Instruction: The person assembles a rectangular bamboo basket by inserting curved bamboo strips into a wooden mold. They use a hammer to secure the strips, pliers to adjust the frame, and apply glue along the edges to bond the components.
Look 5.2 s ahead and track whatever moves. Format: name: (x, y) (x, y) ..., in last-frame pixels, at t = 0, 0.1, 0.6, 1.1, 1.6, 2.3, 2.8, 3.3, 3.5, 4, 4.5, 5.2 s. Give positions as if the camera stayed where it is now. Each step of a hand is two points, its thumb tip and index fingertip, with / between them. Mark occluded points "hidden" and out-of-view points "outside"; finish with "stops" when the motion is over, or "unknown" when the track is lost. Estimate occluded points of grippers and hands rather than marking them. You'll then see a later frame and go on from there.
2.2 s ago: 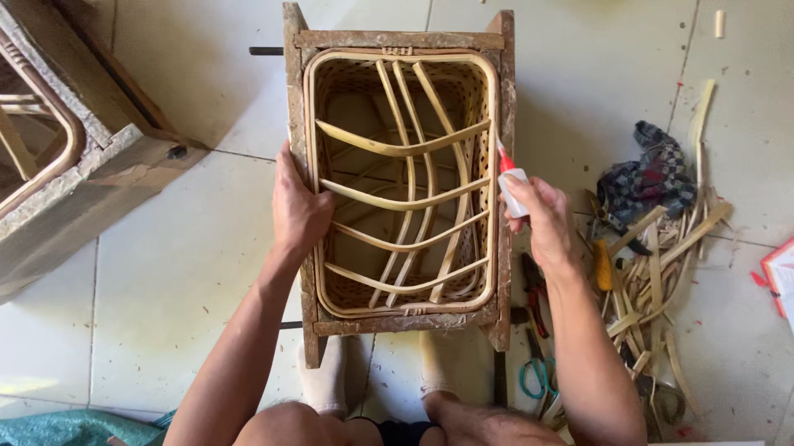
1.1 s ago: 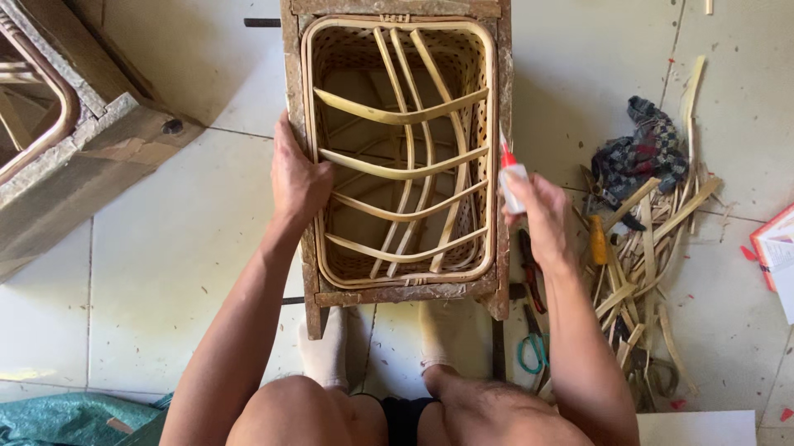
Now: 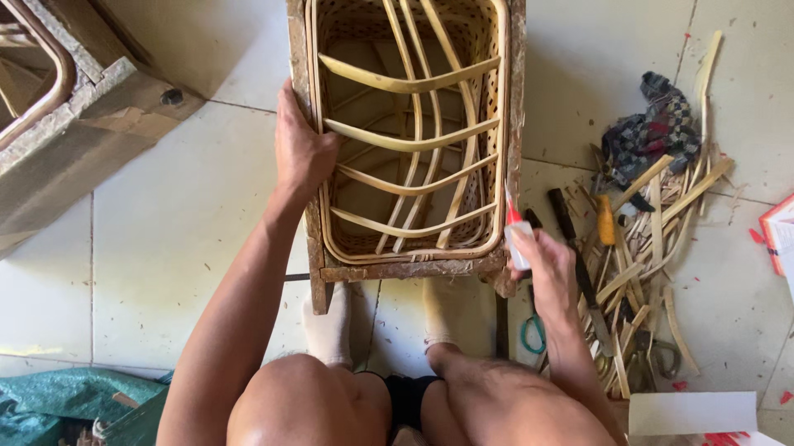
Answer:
small white glue bottle with red cap: (519, 240) (521, 247) (514, 288) (544, 283) (537, 269) (516, 269) (487, 263) (459, 268) (470, 271) (430, 273) (450, 266) (358, 192)
left hand: (340, 122)/(298, 73) (336, 125)/(298, 75) (343, 132)/(290, 75) (356, 281)/(318, 232) (357, 282)/(319, 230) (357, 282)/(312, 231) (355, 283)/(314, 231) (359, 285)/(315, 231) (359, 285)/(315, 230) (359, 287)/(315, 233) (359, 283)/(315, 228) (357, 284)/(309, 226)
right hand: (523, 235)/(511, 237) (522, 241)/(511, 247) (516, 286)/(507, 292) (537, 299)/(555, 265) (542, 283)/(545, 257) (520, 282)/(520, 252) (495, 279)/(491, 248) (469, 281)/(463, 253) (476, 288)/(472, 257) (438, 290)/(430, 258) (458, 282)/(454, 251) (370, 175)/(346, 171)

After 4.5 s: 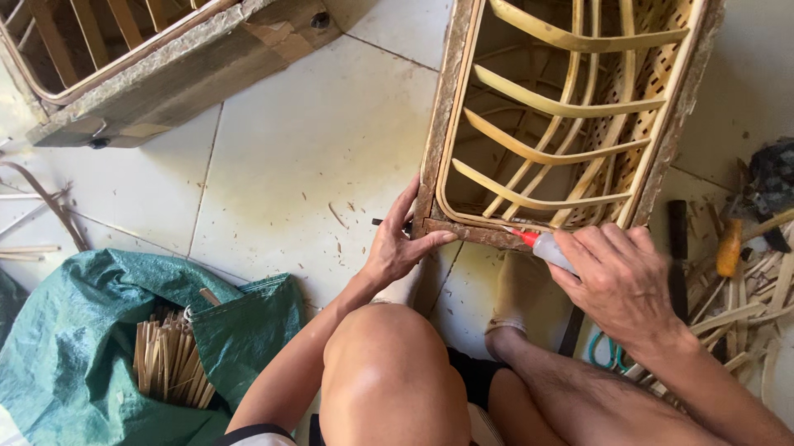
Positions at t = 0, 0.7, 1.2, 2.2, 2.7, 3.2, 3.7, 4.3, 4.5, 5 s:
small white glue bottle with red cap: (552, 249) (488, 144) (461, 125) (474, 72) (490, 10) (474, 23) outside outside outside outside
left hand: (450, 238)/(418, 173) (448, 239)/(413, 169) (449, 238)/(413, 168) (449, 234)/(413, 163) (450, 230)/(413, 160) (451, 228)/(414, 156) (449, 226)/(412, 153) (448, 223)/(410, 150) stops
right hand: (554, 267)/(563, 234) (506, 129)/(484, 118) (474, 107)/(451, 101) (491, 51)/(471, 44) outside outside outside outside outside outside

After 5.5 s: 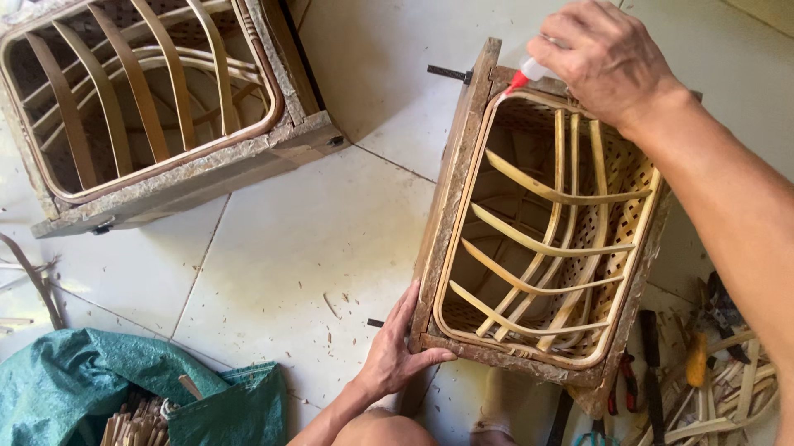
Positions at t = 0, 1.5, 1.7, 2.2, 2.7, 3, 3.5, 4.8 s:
small white glue bottle with red cap: (535, 68) (598, 118) (625, 120) (646, 132) (681, 135) (672, 133) (687, 141) (634, 236)
left hand: (451, 359)/(415, 278) (449, 355)/(416, 277) (449, 354)/(415, 275) (447, 350)/(415, 275) (441, 347)/(411, 276) stops
right hand: (549, 38)/(548, 48) (602, 129)/(611, 120) (621, 135)/(635, 117) (639, 147)/(656, 126) (670, 147)/(689, 130) (669, 148)/(685, 126) (685, 156)/(701, 141) (641, 233)/(619, 233)

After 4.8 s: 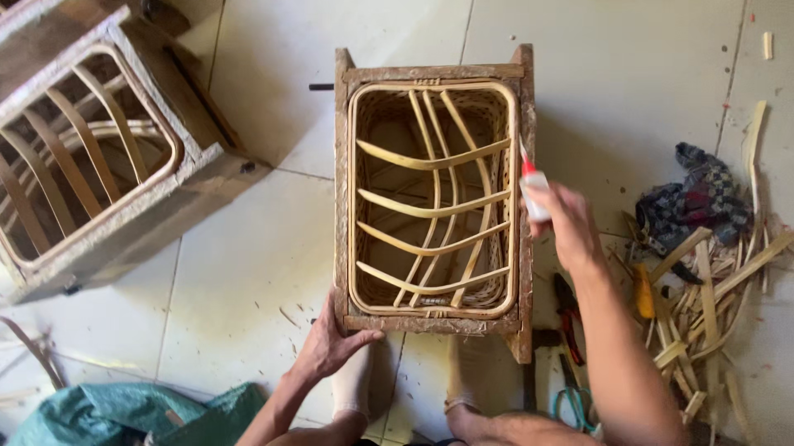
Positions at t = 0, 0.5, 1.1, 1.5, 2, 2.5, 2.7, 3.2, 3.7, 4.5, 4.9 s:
small white glue bottle with red cap: (535, 193) (543, 205) (537, 250) (544, 311) (541, 316) (538, 341) (539, 345) (558, 343) (546, 339) (544, 341) (522, 332)
right hand: (535, 189)/(526, 194) (545, 204)/(534, 209) (538, 245)/(528, 251) (544, 309)/(533, 308) (541, 315)/(532, 316) (539, 340)/(529, 346) (539, 345)/(529, 349) (555, 357)/(564, 324) (549, 350)/(550, 322) (548, 355)/(547, 325) (530, 346)/(525, 316)

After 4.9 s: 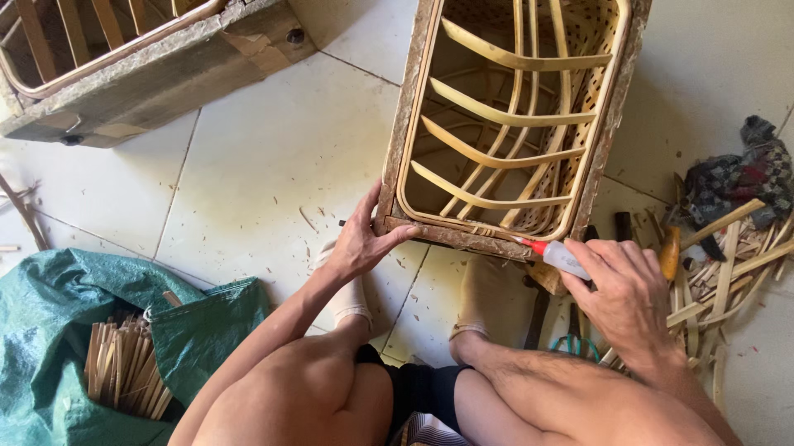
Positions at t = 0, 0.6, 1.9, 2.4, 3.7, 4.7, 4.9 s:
small white glue bottle with red cap: (562, 258) (534, 246) (486, 241) (502, 238) (450, 148) (417, 102) (423, 99)
left hand: (414, 232)/(383, 174) (411, 226)/(383, 175) (402, 233)/(381, 177) (399, 233)/(378, 179) (380, 208)/(375, 180) stops
right hand: (565, 274)/(572, 242) (542, 267)/(543, 232) (488, 261)/(490, 227) (499, 261)/(503, 225) (462, 145)/(446, 123) (426, 82)/(409, 77) (437, 80)/(417, 79)

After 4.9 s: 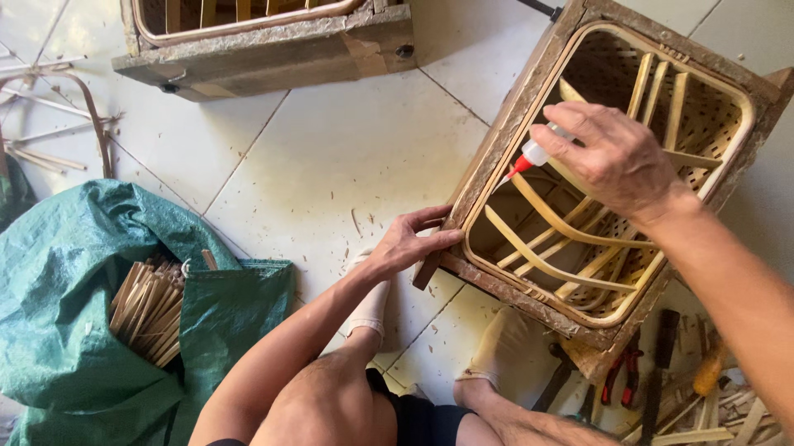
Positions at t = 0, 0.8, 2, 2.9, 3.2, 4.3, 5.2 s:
small white glue bottle with red cap: (537, 150) (562, 96) (592, 44) outside outside (698, 49) (759, 75)
left hand: (455, 236)/(448, 207) (450, 231)/(446, 204) (460, 249)/(445, 199) (458, 266)/(444, 193) (450, 261)/(444, 191) (442, 258)/(442, 189) (442, 252)/(443, 187)
right hand: (559, 136)/(540, 130) (587, 73)/(567, 69) (621, 25)/(600, 21) outside outside (695, 64)/(714, 48) (754, 92)/(773, 75)

